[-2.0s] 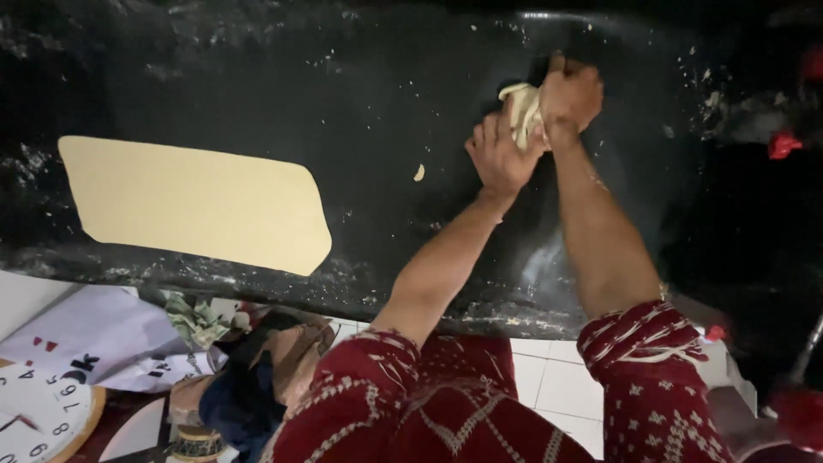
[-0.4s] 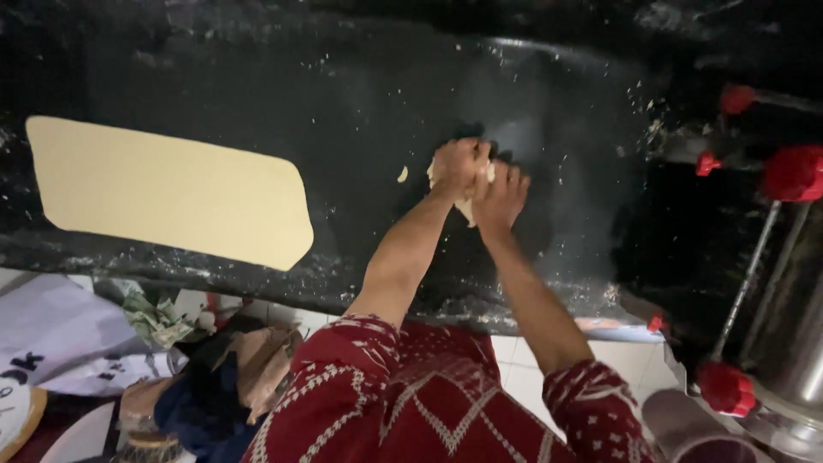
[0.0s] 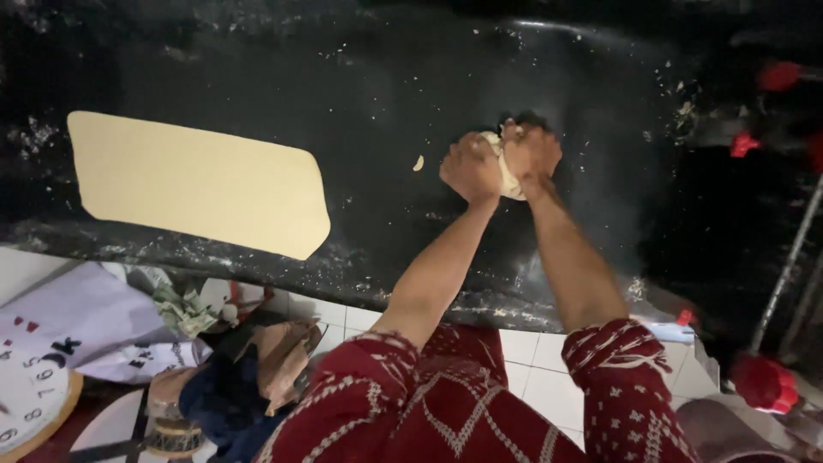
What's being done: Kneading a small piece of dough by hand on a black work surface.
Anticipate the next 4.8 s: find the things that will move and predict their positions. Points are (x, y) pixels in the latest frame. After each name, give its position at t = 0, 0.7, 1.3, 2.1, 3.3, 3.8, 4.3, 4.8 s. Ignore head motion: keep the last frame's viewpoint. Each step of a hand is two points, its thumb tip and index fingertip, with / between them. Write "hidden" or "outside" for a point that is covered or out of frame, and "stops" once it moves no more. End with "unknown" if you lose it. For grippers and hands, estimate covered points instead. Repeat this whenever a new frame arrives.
small lump of pale dough: (503, 165) (485, 193) (497, 173) (486, 196) (499, 183) (476, 206) (479, 198) (496, 178)
left hand: (477, 145)/(477, 144) (486, 147)/(478, 152) (474, 144)/(475, 159) (483, 143)/(475, 150) (494, 193)/(478, 178) (464, 173)/(458, 175) (455, 158)/(459, 154) (476, 160)/(458, 152)
right hand: (506, 125)/(515, 142) (479, 224)/(488, 225) (498, 143)/(514, 140) (471, 220)/(482, 224) (520, 131)/(529, 137) (459, 218)/(482, 195) (476, 148)/(488, 143) (509, 126)/(524, 141)

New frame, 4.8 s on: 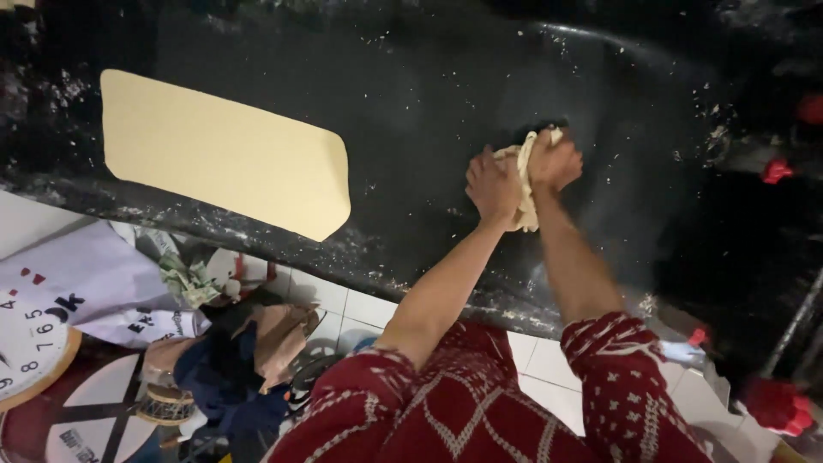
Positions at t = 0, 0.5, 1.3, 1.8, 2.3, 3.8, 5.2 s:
small lump of pale dough: (525, 179) (501, 190) (513, 169) (515, 183) (497, 177) (510, 161) (507, 167)
left hand: (509, 158)/(489, 148) (495, 159)/(492, 165) (492, 175)/(485, 154) (501, 153)/(495, 164) (495, 112)/(492, 127) (508, 124)/(506, 135) (494, 133)/(499, 140)
right hand: (543, 128)/(555, 145) (502, 171)/(533, 152) (534, 124)/(543, 131) (525, 178)/(538, 149) (512, 135)/(518, 147) (532, 107)/(528, 116) (535, 118)/(533, 119)

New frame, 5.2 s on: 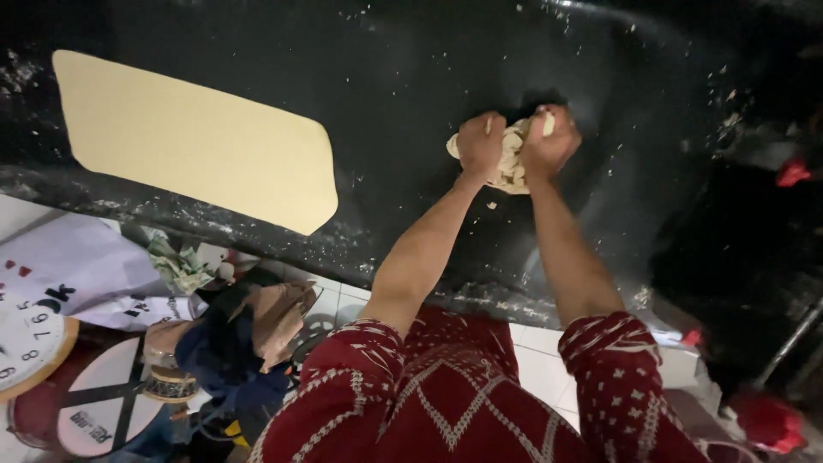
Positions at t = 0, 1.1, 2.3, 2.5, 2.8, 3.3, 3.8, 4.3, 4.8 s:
small lump of pale dough: (511, 157) (496, 176) (501, 189) (498, 204) (497, 216) (486, 173) (496, 150) stops
left hand: (497, 119)/(502, 125) (484, 132)/(478, 142) (495, 161)/(481, 128) (497, 131)/(485, 129) (492, 132)/(485, 131) (489, 144)/(491, 132) (485, 142)/(493, 133) (488, 93)/(485, 108) (501, 88)/(494, 84)
right hand: (542, 106)/(541, 107) (477, 176)/(529, 149) (486, 179)/(508, 157) (494, 208)/(512, 186) (502, 234)/(527, 218) (491, 150)/(520, 139) (502, 125)/(527, 104) (510, 114)/(534, 112) (521, 113)/(540, 97)

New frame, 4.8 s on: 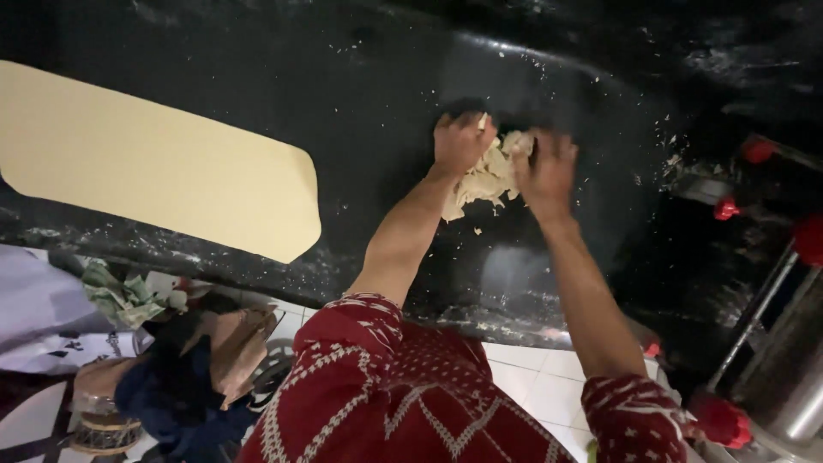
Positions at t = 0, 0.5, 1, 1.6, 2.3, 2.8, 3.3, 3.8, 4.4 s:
small lump of pale dough: (487, 174) (482, 182) (480, 168) (477, 175) (481, 202) (482, 189) (485, 183) (495, 216) (489, 206)
left hand: (489, 120)/(482, 116) (493, 138)/(481, 118) (489, 144)/(476, 126) (462, 144)/(457, 154) (451, 213)/(447, 197) (463, 206)/(479, 163) (484, 210)/(466, 179) (528, 275)/(510, 220) (513, 200)/(502, 190)
right hand: (514, 147)/(531, 132) (491, 131)/(502, 138) (507, 142)/(512, 139) (485, 194)/(504, 179) (501, 193)/(537, 167) (460, 232)/(498, 173) (480, 187)/(503, 143) (496, 202)/(529, 171) (529, 199)/(540, 178)

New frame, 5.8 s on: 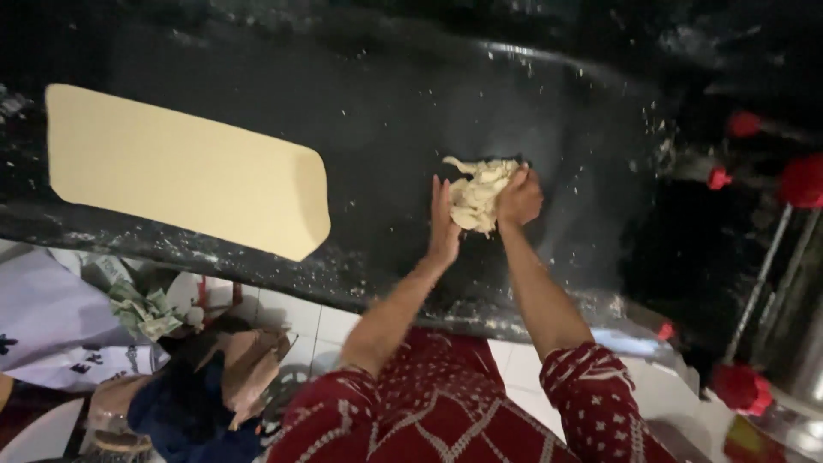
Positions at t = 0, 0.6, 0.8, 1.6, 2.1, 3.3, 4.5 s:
small lump of pale dough: (478, 194) (489, 177) (497, 176) (491, 207) (487, 212) (479, 197) (482, 192)
left hand: (457, 222)/(446, 181) (553, 144)/(538, 139) (544, 130)/(530, 123) (483, 181)/(455, 152) (490, 178)/(464, 173) (475, 139)/(478, 141) (482, 160)/(471, 137)
right hand: (526, 165)/(520, 174) (510, 197)/(523, 180) (508, 195)/(523, 172) (509, 205)/(531, 179) (495, 212)/(518, 190) (487, 143)/(486, 160) (512, 171)/(526, 163)

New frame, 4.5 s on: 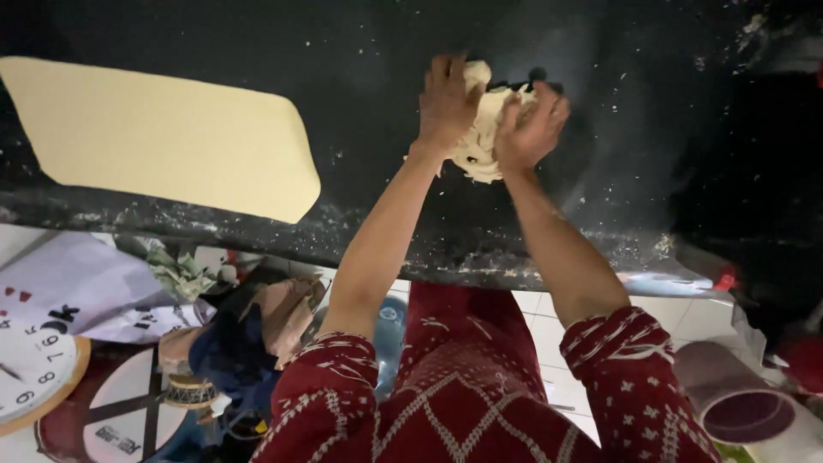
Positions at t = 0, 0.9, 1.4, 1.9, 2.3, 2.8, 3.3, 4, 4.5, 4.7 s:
small lump of pale dough: (484, 127) (486, 137) (474, 143) (465, 141) (480, 157) (459, 143) (454, 147) (466, 155) (473, 151) (466, 149)
left hand: (481, 85)/(466, 55) (466, 93)/(445, 91) (474, 103)/(433, 89) (465, 109)/(427, 98) (465, 103)/(430, 100) (427, 73)/(425, 93) (441, 55)/(432, 67) (451, 170)/(410, 149) (497, 76)/(473, 81) (487, 64)/(473, 68)
right hand: (517, 96)/(537, 82) (519, 108)/(547, 100) (473, 135)/(533, 123) (493, 123)/(518, 113) (503, 167)/(518, 159) (456, 121)/(509, 97) (473, 144)/(487, 123) (480, 112)/(489, 88) (503, 124)/(530, 107) (487, 141)/(519, 107)

